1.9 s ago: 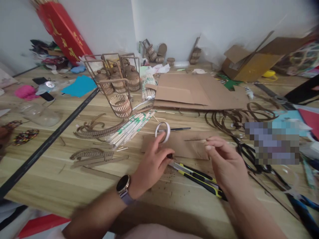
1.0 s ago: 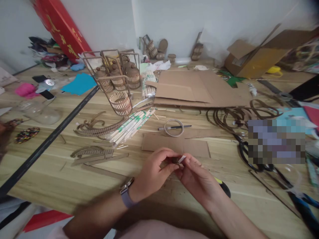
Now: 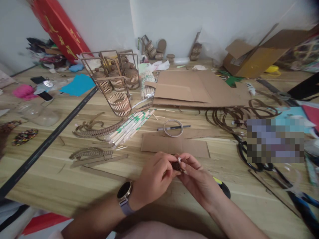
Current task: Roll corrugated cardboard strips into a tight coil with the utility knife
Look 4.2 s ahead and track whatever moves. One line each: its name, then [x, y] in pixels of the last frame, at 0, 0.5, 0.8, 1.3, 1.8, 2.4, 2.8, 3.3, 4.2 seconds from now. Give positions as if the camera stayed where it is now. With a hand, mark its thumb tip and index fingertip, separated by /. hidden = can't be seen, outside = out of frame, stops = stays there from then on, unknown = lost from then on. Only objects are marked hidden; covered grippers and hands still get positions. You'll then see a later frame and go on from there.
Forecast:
left hand: [175, 169]/[169, 178] [170, 166]/[173, 176] [176, 172]/[179, 178] [176, 164]/[173, 165] [180, 168]/[170, 168] [181, 171]/[163, 163] [182, 174]/[173, 164] [179, 165]/[175, 160] [181, 165]/[175, 161]
right hand: [181, 163]/[181, 159] [180, 163]/[184, 165] [177, 166]/[177, 165] [178, 165]/[179, 166] [177, 169]/[178, 168] [175, 171]/[171, 166] [176, 174]/[169, 168] [182, 165]/[178, 166] [182, 162]/[179, 167]

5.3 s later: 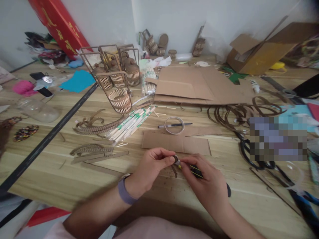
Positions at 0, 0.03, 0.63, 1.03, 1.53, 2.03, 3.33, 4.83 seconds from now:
small cardboard coil: [176, 160] [176, 160] [179, 164] [182, 172] [184, 178] [172, 157] [178, 166] [182, 168]
small white tape piece: [177, 161] [177, 161] [183, 156] [187, 152] [192, 148] [200, 140] stops
left hand: [180, 159]/[174, 156] [180, 160]/[174, 156] [182, 165]/[178, 162] [186, 175]/[180, 156] [188, 179]/[179, 159] [174, 156]/[169, 147] [181, 168]/[166, 159] [185, 167]/[184, 166]
right hand: [183, 161]/[179, 164] [183, 161]/[179, 164] [185, 163]/[184, 169] [192, 155]/[192, 161] [197, 149]/[196, 153] [206, 146]/[202, 144] [185, 165]/[182, 168] [183, 168]/[186, 171]

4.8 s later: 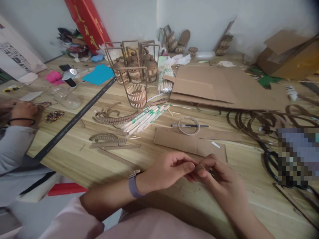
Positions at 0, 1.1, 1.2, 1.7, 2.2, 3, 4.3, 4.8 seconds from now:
thin flat cardboard strip: [125, 147] [152, 151] [162, 157] [164, 157] [166, 157] [157, 156] stops
left hand: [201, 167]/[199, 168] [154, 169]/[159, 167] [165, 179]/[169, 175] [144, 166]/[148, 165] [153, 177]/[153, 178] [118, 135]/[119, 132] [159, 128]/[160, 126] [161, 128]/[164, 126]
right hand: [199, 168]/[199, 173] [185, 177]/[183, 170] [185, 177]/[184, 169] [199, 170]/[196, 165] [181, 170]/[180, 167] [174, 177]/[169, 174] [174, 177]/[170, 179] [202, 168]/[199, 158]

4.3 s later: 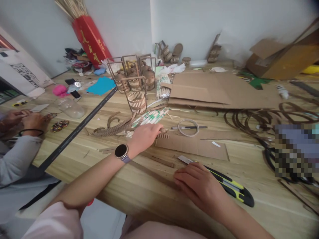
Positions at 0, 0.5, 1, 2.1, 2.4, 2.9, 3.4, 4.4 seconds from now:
small cardboard coil: hidden hidden hidden hidden [168, 137] [188, 160] [192, 163] [192, 167]
long corrugated cardboard strip: [162, 135] [165, 136] [165, 136] [196, 158] [209, 146] [232, 154] [230, 157] [239, 170]
left hand: [159, 131]/[161, 129] [162, 130]/[164, 128] [155, 135]/[156, 133] [184, 157]/[189, 152] [168, 140]/[168, 135] [188, 165]/[189, 161] [196, 169]/[191, 163] [194, 173]/[195, 163]
right hand: [178, 178]/[173, 180] [206, 169]/[201, 159] [201, 166]/[199, 158] [198, 176]/[197, 181] [210, 166]/[203, 171] [203, 160]/[204, 162] [201, 162]/[200, 165] [194, 167]/[200, 171]

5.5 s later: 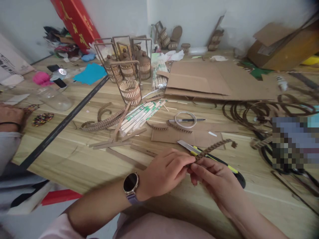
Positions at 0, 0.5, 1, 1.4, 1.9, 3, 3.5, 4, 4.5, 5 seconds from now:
small cardboard coil: [190, 167] [191, 166] [190, 170] [189, 168] [190, 174] [191, 163] [190, 164] [191, 169] [192, 182] [184, 162]
long corrugated cardboard strip: [213, 147] [207, 146] [210, 150] [209, 153] [206, 155] [223, 167] [219, 167] [212, 170] [222, 196] [198, 179]
left hand: [186, 166]/[198, 162] [191, 171]/[196, 159] [189, 170]/[197, 167] [189, 170]/[195, 163] [191, 176]/[196, 171] [192, 169]/[188, 165] [187, 169]/[184, 165] [185, 168]/[191, 169] [195, 186]/[202, 177] [186, 165]/[193, 158]
right hand: [189, 164]/[188, 171] [194, 164]/[194, 173] [191, 167]/[192, 177] [192, 169]/[191, 173] [191, 174]/[191, 183] [189, 167]/[185, 166] [191, 170]/[188, 165] [189, 173]/[191, 181] [182, 186]/[198, 181] [203, 128]/[195, 128]

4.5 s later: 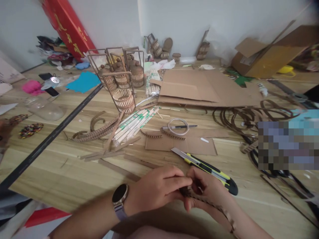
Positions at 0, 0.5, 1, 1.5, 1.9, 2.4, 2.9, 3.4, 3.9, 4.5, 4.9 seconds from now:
white tape roll: [178, 127] [178, 127] [180, 127] [176, 156] [178, 158] [171, 151] [172, 153] [168, 151] [167, 150] stops
small cardboard coil: [185, 191] [177, 170] [175, 168] [178, 178] [179, 181] [175, 173] [178, 174] [173, 169] [174, 167] [178, 170] [178, 169]
long corrugated cardboard strip: [214, 205] [190, 189] [192, 186] [198, 198] [194, 208] [191, 191] [192, 194] [191, 187] [191, 184] [200, 188] [202, 189]
small white tape piece: hidden hidden hidden hidden hidden hidden [187, 158] [214, 141] [183, 156] [188, 167] [185, 169]
left hand: [188, 196]/[194, 186] [179, 174]/[186, 166] [176, 170]/[183, 163] [176, 178]/[183, 173] [177, 181]/[185, 178] [173, 170]/[182, 167] [175, 173]/[182, 168] [170, 167]/[180, 163] [172, 166]/[181, 158] [180, 175]/[185, 163] [180, 176]/[185, 162]
right hand: [176, 196]/[191, 189] [195, 135]/[188, 134] [187, 132]/[185, 133] [191, 160]/[184, 155] [192, 161]/[193, 144] [204, 155]/[199, 149] [192, 158]/[192, 159] [215, 145]/[213, 147] [186, 164]/[188, 141] [187, 169]/[187, 166] [184, 170]/[184, 168]

